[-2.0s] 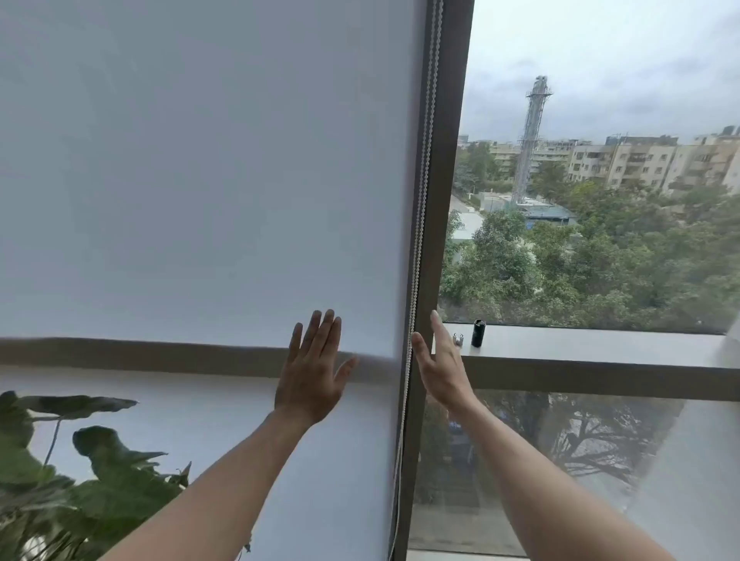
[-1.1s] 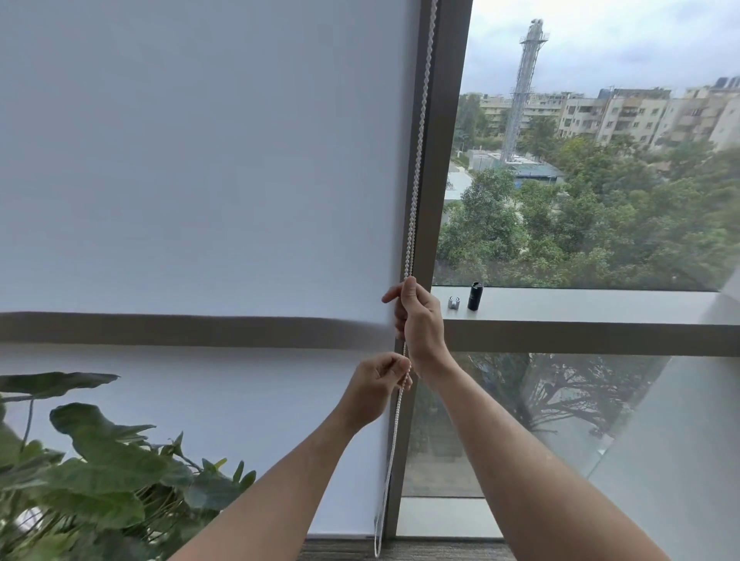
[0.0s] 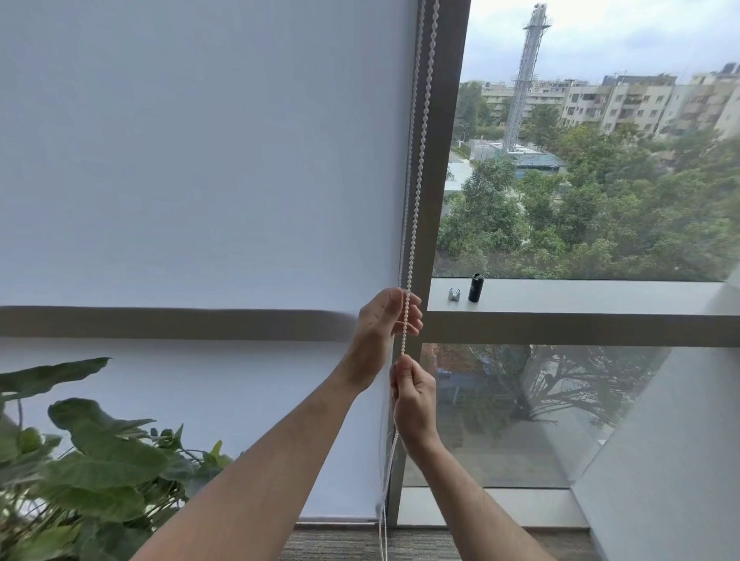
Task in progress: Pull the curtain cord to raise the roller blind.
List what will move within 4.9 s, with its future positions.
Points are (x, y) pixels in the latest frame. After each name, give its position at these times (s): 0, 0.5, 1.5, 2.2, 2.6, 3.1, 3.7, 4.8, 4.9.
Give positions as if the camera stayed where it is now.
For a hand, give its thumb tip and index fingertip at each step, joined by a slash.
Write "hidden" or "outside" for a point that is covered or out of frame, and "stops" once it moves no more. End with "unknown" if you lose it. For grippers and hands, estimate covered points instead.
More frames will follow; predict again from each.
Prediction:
white beaded cord loop: (408, 295) (400, 310) (422, 328) (412, 326) (404, 330) (413, 304) (419, 332) (406, 316) (408, 313)
white roller blind: (199, 257) (205, 260) (230, 265) (230, 267) (226, 275) (222, 271) (224, 270) (230, 256) (226, 255)
left hand: (397, 292)/(419, 307) (396, 328)/(407, 354) (419, 440)/(432, 449) (408, 359)/(421, 385) (399, 371)/(412, 390) (404, 422)/(414, 445) (396, 414)/(407, 408) (400, 367)/(413, 389) (400, 384)/(410, 403)
right hand: (402, 355)/(392, 386) (394, 405)/(385, 434) (417, 342)/(408, 375) (401, 409)/(394, 436) (416, 361)/(393, 359) (414, 301)/(395, 335) (410, 365)/(401, 397) (425, 314)/(395, 320) (426, 288)/(391, 295)

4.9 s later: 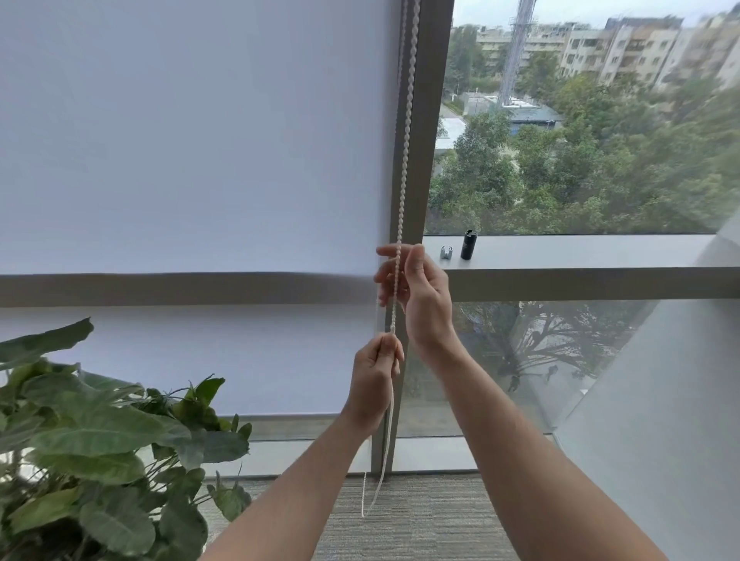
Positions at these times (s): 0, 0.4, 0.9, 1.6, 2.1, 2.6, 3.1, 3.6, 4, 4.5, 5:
white beaded cord loop: (398, 272) (409, 264) (406, 277) (395, 268) (398, 265) (403, 269) (401, 264) (398, 262) (414, 252) (405, 256) (404, 255)
white roller blind: (194, 208) (201, 208) (201, 199) (197, 184) (195, 183) (192, 175) (179, 164) (186, 157) (180, 150) (165, 133) (173, 121)
left hand: (391, 343)/(400, 361) (395, 384)/(406, 405) (379, 334)/(400, 333) (386, 351)/(396, 371) (388, 371)/(396, 389) (368, 364)/(380, 356) (398, 300)/(419, 314) (389, 363)/(403, 380) (397, 374)/(410, 387) (369, 334)/(395, 326) (401, 289)/(417, 311)
right hand: (415, 244)/(379, 252) (408, 270)/(393, 307) (397, 327)/(382, 352) (385, 376)/(373, 372) (394, 275)/(387, 315) (398, 308)/(391, 347) (388, 363)/(387, 399) (403, 323)/(385, 320) (408, 259)/(396, 300) (399, 288)/(391, 328) (392, 364)/(390, 397)

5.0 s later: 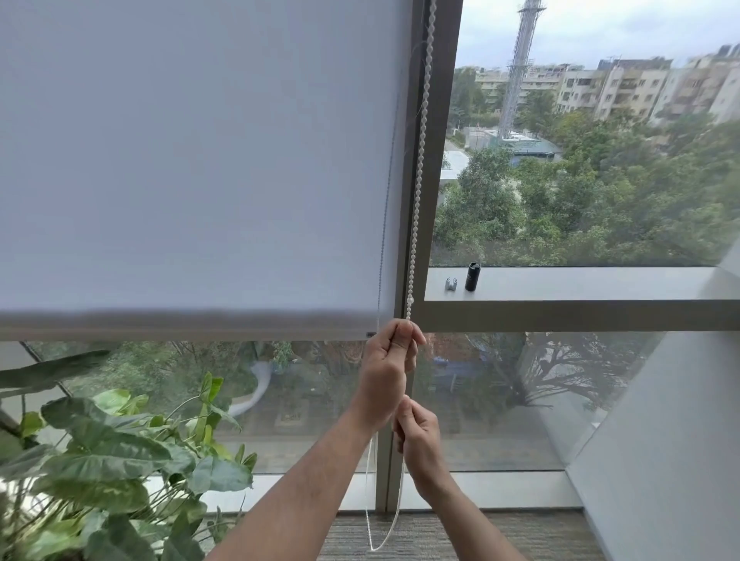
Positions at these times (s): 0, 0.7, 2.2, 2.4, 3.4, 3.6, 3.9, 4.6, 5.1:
white beaded cord loop: (410, 289) (408, 267) (412, 263) (418, 239) (407, 248) (406, 245) (408, 226) (420, 148) (431, 108)
white roller blind: (200, 169) (192, 152) (191, 104) (179, 84) (190, 59) (184, 38) outside outside outside
left hand: (409, 323)/(424, 345) (401, 385)/(412, 403) (398, 382)/(407, 400) (400, 393)/(404, 415) (405, 262)/(420, 288) (405, 306)/(415, 327) (405, 329)/(414, 344) (407, 91)/(442, 102) (426, 152)/(453, 179)
right hand: (400, 397)/(398, 430) (407, 271)/(380, 293) (428, 290)/(394, 291) (421, 242)/(385, 271) (402, 323)/(390, 356) (436, 284)/(395, 290) (421, 133)/(380, 153) (410, 229)/(400, 273) (484, 118)/(424, 152)

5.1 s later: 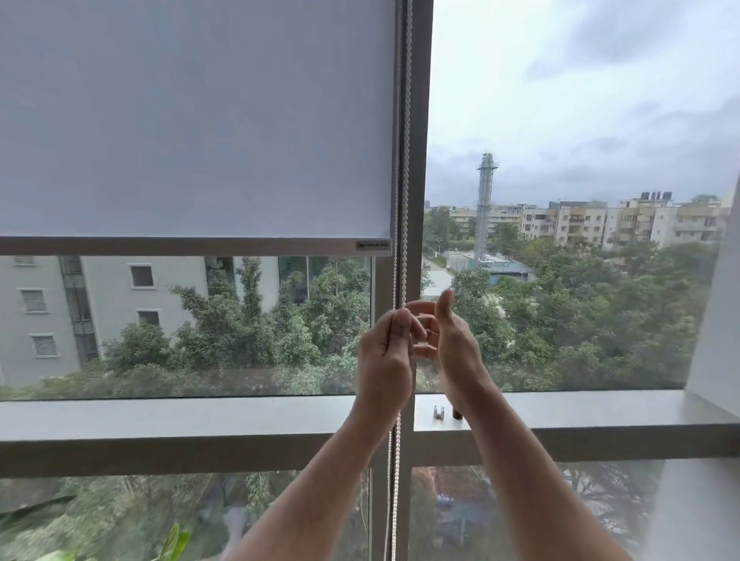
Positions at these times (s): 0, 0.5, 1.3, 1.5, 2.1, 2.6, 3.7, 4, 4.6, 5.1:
white beaded cord loop: (404, 289) (404, 306) (412, 202) (409, 203) (411, 231) (415, 167) (425, 176) (431, 107) (422, 40) (423, 64)
white roller blind: (197, 127) (186, 99) (154, 14) (155, 11) outside outside outside outside outside outside
left hand: (401, 317)/(423, 339) (399, 345)/(423, 366) (409, 211)/(438, 220) (406, 215)/(436, 227) (410, 303)/(433, 323) (367, 161)/(402, 182) (417, 222)/(441, 252) (375, 221)/(411, 232) (426, 57)/(440, 101) (427, 138)/(439, 180)
right hand: (442, 293)/(401, 313) (422, 184)/(408, 231) (412, 325)/(398, 375) (432, 289)/(387, 327) (429, 92)/(404, 116) (409, 213)/(387, 249) (436, 24)/(411, 36) (425, 169)/(403, 194) (439, 172)/(404, 212) outside

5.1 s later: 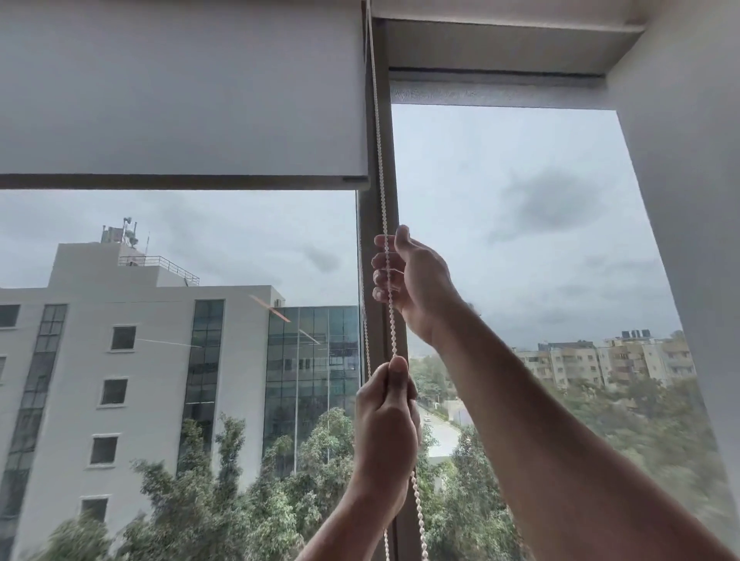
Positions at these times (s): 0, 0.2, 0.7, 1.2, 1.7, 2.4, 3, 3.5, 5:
white beaded cord loop: (391, 312) (386, 304) (386, 244) (395, 183) (400, 230) (407, 199) (405, 182) (408, 211) (385, 200)
white roller blind: (183, 95) (170, 56) outside outside outside outside outside outside outside
left hand: (400, 362)/(413, 402) (400, 357)/(412, 397) (341, 216)/(377, 242) (383, 203)/(420, 191) (400, 265)/(428, 284) (380, 198)/(396, 223) (400, 194)/(428, 213) (411, 266)/(438, 287) (379, 249)/(407, 275)
right hand: (399, 232)/(372, 248) (386, 243)/(365, 229) (387, 279)/(370, 306) (426, 272)/(392, 285) (400, 142)/(369, 159) (417, 226)/(397, 254) (453, 193)/(414, 228) (409, 165)/(387, 161) (385, 155)/(360, 166)

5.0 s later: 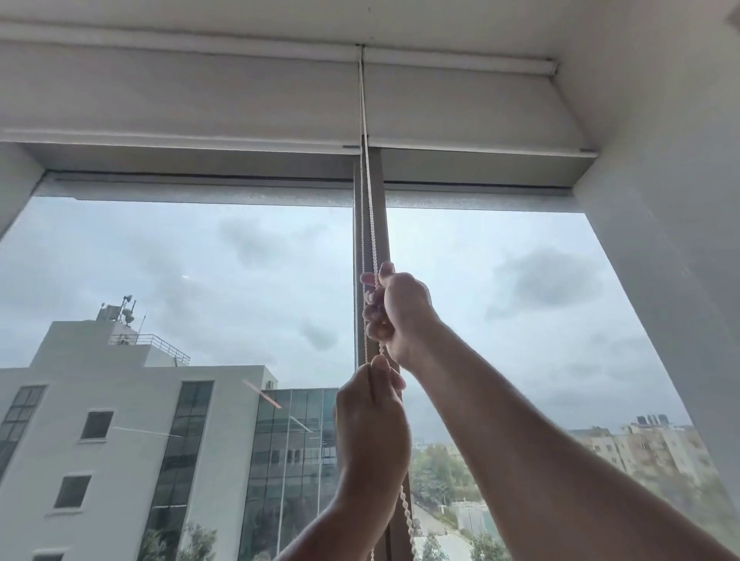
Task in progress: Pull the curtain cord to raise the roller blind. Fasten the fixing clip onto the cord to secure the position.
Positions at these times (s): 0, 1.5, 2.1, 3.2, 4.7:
white beaded cord loop: (380, 318) (400, 476) outside outside outside
left hand: (375, 365)/(403, 395) outside outside outside outside
right hand: (381, 275)/(358, 285) (392, 485)/(386, 477) outside outside outside

